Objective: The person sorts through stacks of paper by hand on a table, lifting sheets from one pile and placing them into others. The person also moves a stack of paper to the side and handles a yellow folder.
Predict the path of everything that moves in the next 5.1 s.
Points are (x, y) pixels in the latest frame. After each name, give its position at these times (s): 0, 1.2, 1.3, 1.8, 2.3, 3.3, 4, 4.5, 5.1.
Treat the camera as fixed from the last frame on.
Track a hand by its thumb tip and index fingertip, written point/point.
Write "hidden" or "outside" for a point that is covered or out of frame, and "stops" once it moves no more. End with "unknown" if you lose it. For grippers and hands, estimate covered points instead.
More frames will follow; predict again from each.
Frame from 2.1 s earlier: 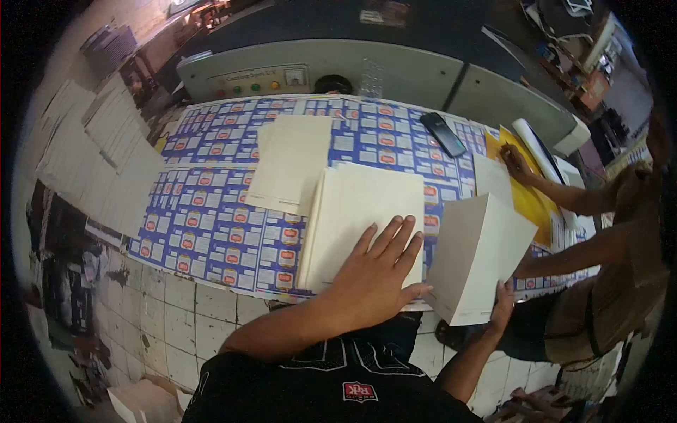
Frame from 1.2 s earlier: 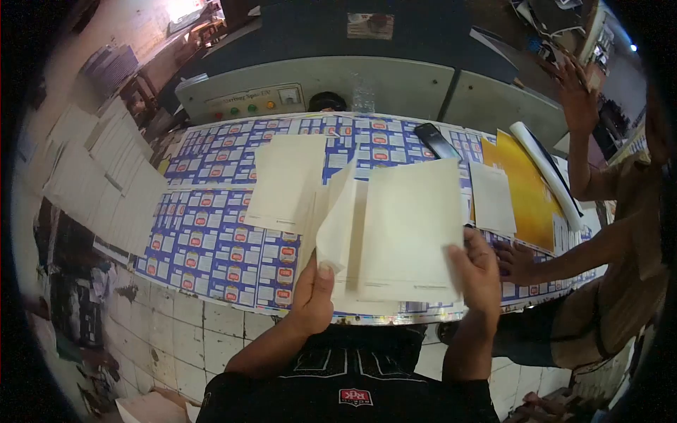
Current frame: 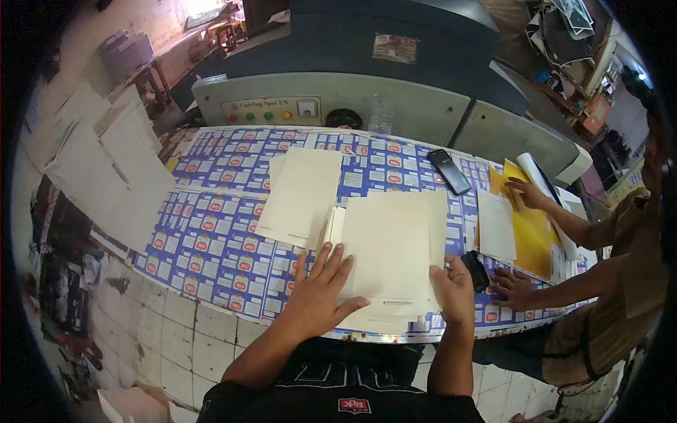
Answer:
bunch of folded cream sheets: (394, 252) (412, 253) (463, 259) (457, 267) (396, 260) (377, 259) (469, 274) (414, 257) (439, 265)
left hand: (364, 299)/(348, 256) (378, 299)/(357, 252) (408, 311)/(390, 262) (388, 281)/(386, 248) (403, 303)/(390, 256) (394, 303)/(386, 258) (386, 296)/(383, 265) (394, 304)/(374, 250) (382, 290)/(382, 256)
right hand: (433, 264)/(432, 253) (444, 279)/(445, 264) (482, 283)/(484, 269) (486, 288)/(488, 275) (415, 277)/(414, 260) (410, 276)/(410, 261) (490, 302)/(493, 284) (443, 283)/(445, 263) (465, 294)/(466, 271)

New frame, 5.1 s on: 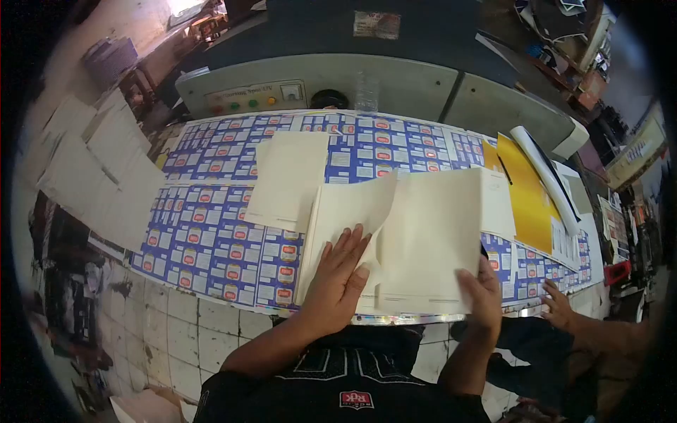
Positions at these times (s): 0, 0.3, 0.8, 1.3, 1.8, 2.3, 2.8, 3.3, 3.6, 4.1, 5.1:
bunch of folded cream sheets: (432, 241) (372, 234) (497, 237) (350, 236) (318, 225) (374, 231) (393, 257) (373, 279) (289, 159) (290, 174) (290, 174)
bunch of folded cream sheets: hidden hidden hidden hidden hidden hidden hidden hidden hidden (366, 253) (485, 257)
left hand: (369, 269)/(368, 233) (384, 281)/(379, 241) (394, 296)/(381, 253) (292, 251)/(282, 226) (287, 234)/(293, 223) (339, 252)/(332, 224) (346, 267)/(344, 233) (329, 280)/(339, 262) (252, 160)/(248, 152) (260, 197)/(245, 177) (383, 274)/(380, 239)
right hand: (460, 271)/(460, 246) (406, 247)/(398, 235) (520, 278)/(523, 254) (380, 268)/(385, 249) (389, 284)/(383, 249) (434, 314)/(469, 230) (425, 285)/(430, 245) (402, 284)/(418, 245) (422, 256)/(437, 221) (401, 268)/(414, 269) (514, 282)/(515, 272)

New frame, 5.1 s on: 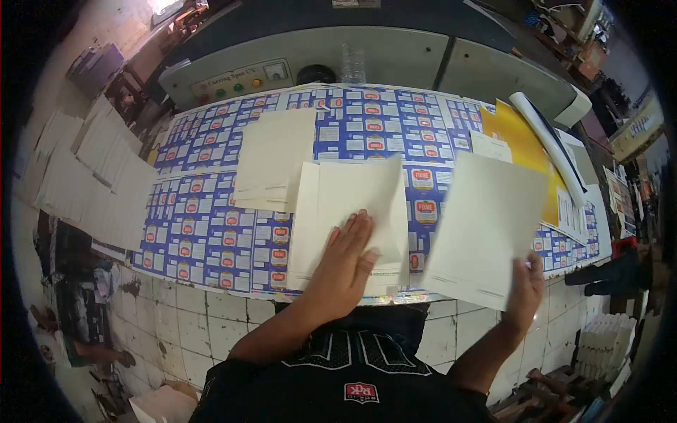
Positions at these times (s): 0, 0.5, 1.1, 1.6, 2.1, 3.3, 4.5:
bunch of folded cream sheets: (487, 231) (387, 221) (432, 220) (429, 212) (421, 225) (363, 220) (389, 219)
left hand: (373, 253)/(368, 215) (381, 269)/(357, 209) (347, 248)/(340, 206) (364, 264)/(338, 210) (349, 259)/(333, 208) (346, 257)/(341, 213) (329, 254)/(326, 211)
right hand: (519, 258)/(520, 246) (419, 242)/(419, 222) (463, 248)/(463, 223) (464, 234)/(465, 211) (461, 247)/(458, 221) (391, 239)/(386, 216) (421, 238)/(422, 213)

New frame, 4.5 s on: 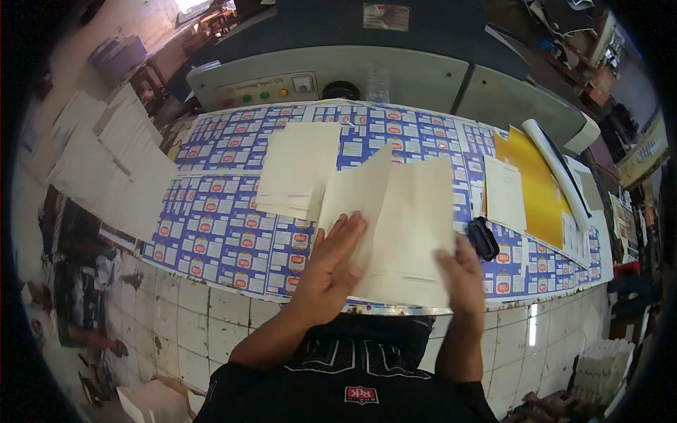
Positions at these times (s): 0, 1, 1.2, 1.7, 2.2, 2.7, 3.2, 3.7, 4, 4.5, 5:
bunch of folded cream sheets: (410, 231) (496, 231) (423, 228) (356, 230) (345, 229) (341, 209) (298, 170) stops
bunch of folded cream sheets: hidden hidden hidden hidden hidden hidden (360, 236) (383, 238) (470, 243) (427, 233) (443, 225)
left hand: (357, 258)/(355, 218) (376, 262)/(372, 231) (327, 255)/(322, 210) (305, 225)/(302, 205) (288, 237)/(297, 224) (312, 237)/(319, 223) (279, 173)/(270, 161) (331, 218)/(309, 182) (414, 280)/(398, 237) (395, 263)/(386, 218) (404, 277)/(387, 230)
right hand: (438, 250)/(439, 228) (518, 258)/(525, 230) (455, 246)/(457, 220) (389, 250)/(397, 217) (377, 250)/(381, 216) (390, 247)/(396, 213) (382, 260)/(416, 233) (430, 250)/(433, 235) (503, 262)/(496, 259) (452, 256)/(446, 240) (474, 251)/(472, 234)

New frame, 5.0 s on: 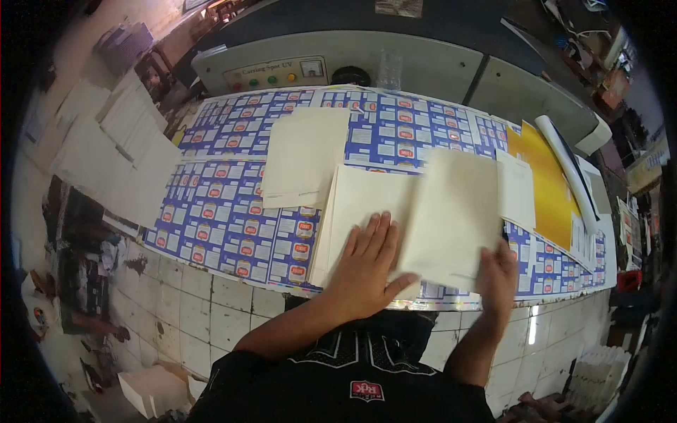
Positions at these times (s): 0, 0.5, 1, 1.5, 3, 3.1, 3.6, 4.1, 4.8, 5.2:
bunch of folded cream sheets: (453, 219) (450, 229) (477, 212) (502, 224) (455, 234) (418, 224) (390, 221) (489, 234) (520, 217) (460, 220)
left hand: (411, 273)/(395, 223) (393, 255)/(379, 209) (404, 279)/(390, 228) (406, 277)/(393, 235) (397, 261)/(396, 218) (403, 267)/(403, 221) (404, 266)/(386, 211) (406, 267)/(395, 226) (406, 270)/(392, 228) (379, 245)/(381, 211)
right hand: (483, 248)/(482, 230) (486, 257)/(486, 239) (500, 249)/(502, 232) (524, 267)/(531, 249) (486, 272)/(490, 250) (439, 262)/(443, 236) (428, 248)/(429, 228) (517, 270)/(522, 249) (534, 267)/(542, 248) (488, 264)/(491, 241)

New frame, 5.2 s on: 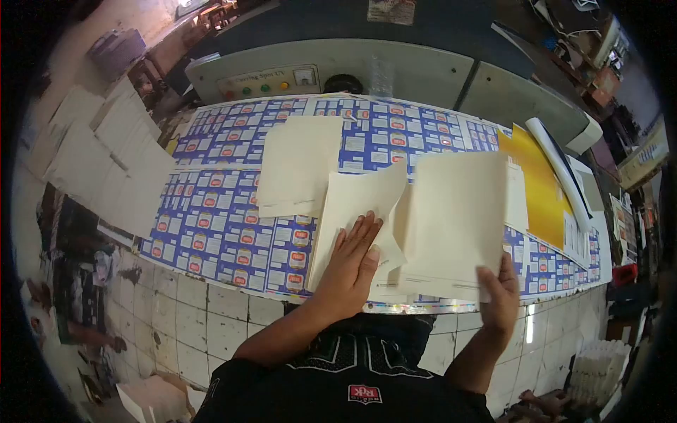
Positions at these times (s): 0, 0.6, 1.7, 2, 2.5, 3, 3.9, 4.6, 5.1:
bunch of folded cream sheets: (455, 224) (408, 226) (304, 173) (299, 169) stops
bunch of folded cream sheets: hidden hidden hidden (371, 238) (470, 234) (436, 231) (491, 227) (422, 228) (438, 233)
left hand: (377, 252)/(377, 219) (399, 263)/(377, 214) (259, 183)/(267, 179) (269, 172)/(261, 164) (408, 283)/(389, 234) (397, 269)/(385, 222) (396, 272)/(386, 237) (400, 269)/(380, 219) (387, 260)/(378, 219)
right hand: (483, 266)/(485, 243) (442, 256)/(446, 233) (370, 257)/(375, 224) (406, 264)/(423, 253) (495, 263)/(495, 265) (465, 261)/(466, 245) (509, 268)/(512, 251) (453, 256)/(451, 241) (468, 264)/(467, 244)

